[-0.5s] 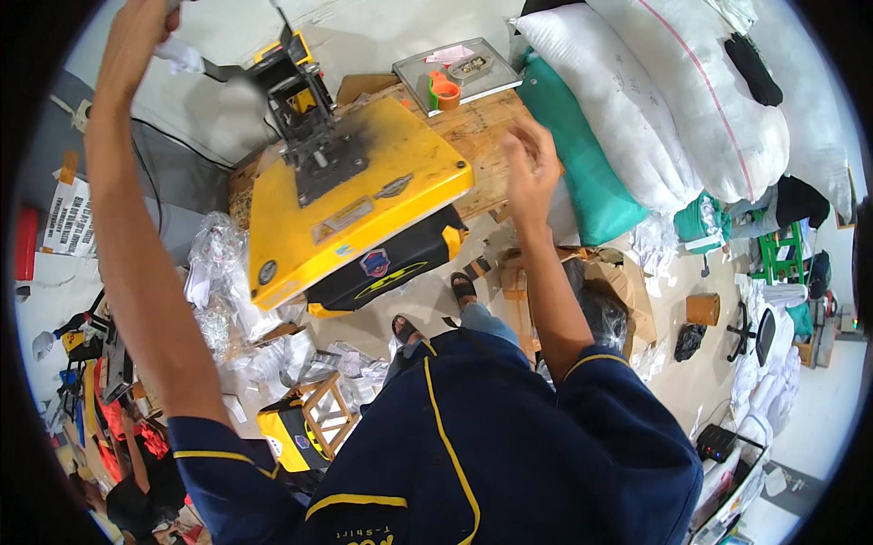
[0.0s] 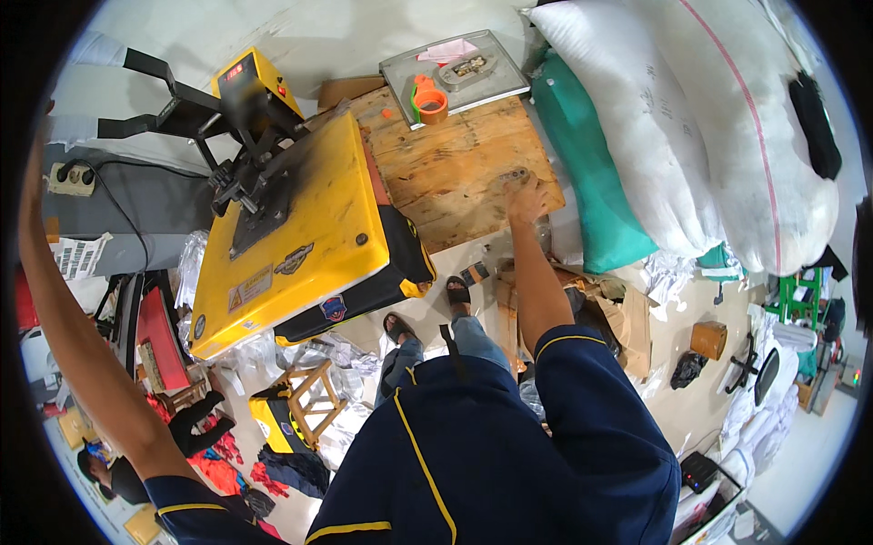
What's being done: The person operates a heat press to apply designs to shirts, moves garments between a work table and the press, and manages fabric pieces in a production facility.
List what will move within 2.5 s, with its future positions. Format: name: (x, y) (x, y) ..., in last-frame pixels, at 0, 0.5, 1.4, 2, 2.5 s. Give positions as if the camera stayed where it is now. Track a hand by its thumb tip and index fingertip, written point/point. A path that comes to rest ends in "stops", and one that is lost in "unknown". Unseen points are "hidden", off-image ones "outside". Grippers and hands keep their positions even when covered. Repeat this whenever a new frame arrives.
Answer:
small printed transfer patch: (518, 177) (514, 180) (408, 308) (351, 298) hidden
right hand: (506, 185)/(535, 175) (505, 181)/(522, 173) (393, 317)/(390, 287) (360, 298)/(360, 291) (331, 221)/(336, 232)

